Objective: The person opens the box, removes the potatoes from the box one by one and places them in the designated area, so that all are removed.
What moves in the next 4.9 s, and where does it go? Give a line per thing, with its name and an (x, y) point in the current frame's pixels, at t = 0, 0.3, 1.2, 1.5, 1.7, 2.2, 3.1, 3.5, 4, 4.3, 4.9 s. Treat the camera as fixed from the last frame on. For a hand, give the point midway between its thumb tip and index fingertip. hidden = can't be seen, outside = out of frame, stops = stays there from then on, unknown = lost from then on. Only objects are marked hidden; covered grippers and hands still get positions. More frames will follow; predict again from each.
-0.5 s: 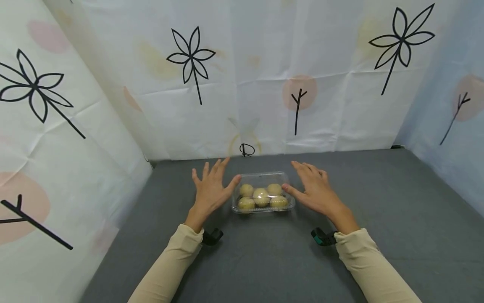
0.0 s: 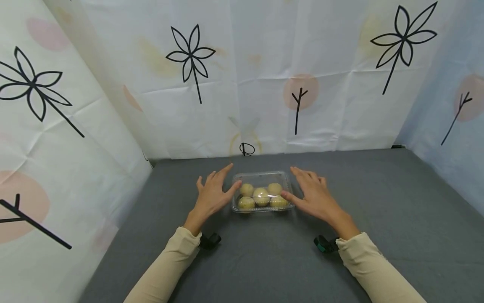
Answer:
left hand: (235, 174) (237, 179) (240, 186) (241, 188) (243, 191) stops
right hand: (286, 181) (285, 184) (281, 187) (279, 189) stops

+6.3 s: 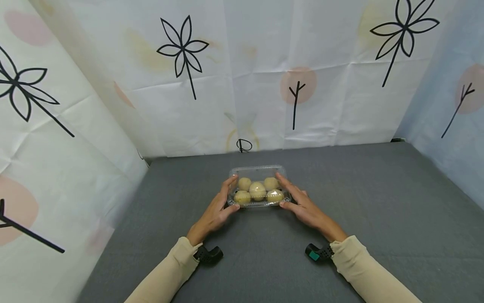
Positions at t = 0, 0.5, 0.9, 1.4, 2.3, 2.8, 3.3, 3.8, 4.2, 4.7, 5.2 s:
clear plastic box's hinged lid: (258, 183) (258, 183) (258, 181) (257, 180) (257, 177) (257, 176) (256, 174) (256, 171) (256, 170) (256, 163) (255, 157)
right hand: (278, 189) (279, 188) (279, 186) (279, 186) (279, 185) (280, 184) (279, 180) (278, 175) (278, 172) (279, 166) (279, 163)

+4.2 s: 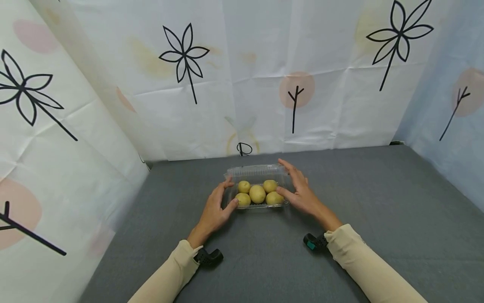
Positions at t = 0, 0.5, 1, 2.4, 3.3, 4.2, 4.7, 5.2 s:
clear plastic box's hinged lid: (256, 173) (256, 165) (255, 160) (255, 151) (255, 150) (255, 151) stops
right hand: (277, 175) (278, 169) (278, 165) (278, 158) (276, 161) (276, 164) stops

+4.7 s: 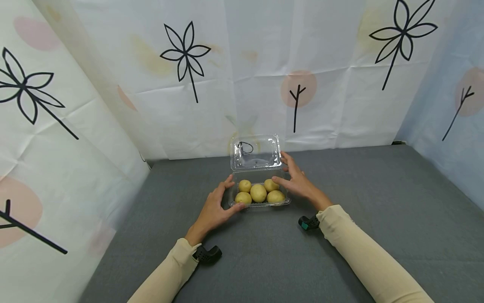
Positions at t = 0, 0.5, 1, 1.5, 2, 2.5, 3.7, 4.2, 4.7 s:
right hand: (277, 164) (278, 164) (280, 166) (280, 171) (276, 180) (275, 187) (270, 194) stops

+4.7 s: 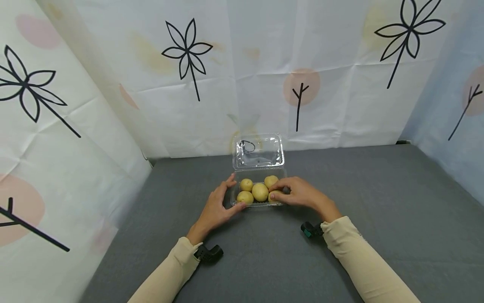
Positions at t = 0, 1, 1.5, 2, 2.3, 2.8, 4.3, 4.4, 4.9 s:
small yellow potato: (276, 197) (275, 196) (276, 192) (277, 189) (277, 188) (274, 189) (264, 197) (263, 198) (259, 202)
right hand: (269, 196) (269, 194) (271, 189) (272, 185) (272, 184) (269, 185) (258, 195) (258, 196) (254, 200)

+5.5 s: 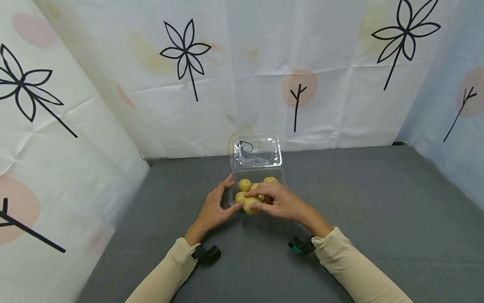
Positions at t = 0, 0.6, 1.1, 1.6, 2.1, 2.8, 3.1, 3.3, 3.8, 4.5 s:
small yellow potato: (253, 206) (248, 211) (246, 215) (245, 219) (245, 222) (246, 225) (246, 226) (246, 227) stops
right hand: (247, 204) (241, 211) (239, 214) (237, 217) (239, 220) (238, 225) (239, 226) (239, 227) (239, 230) (239, 232)

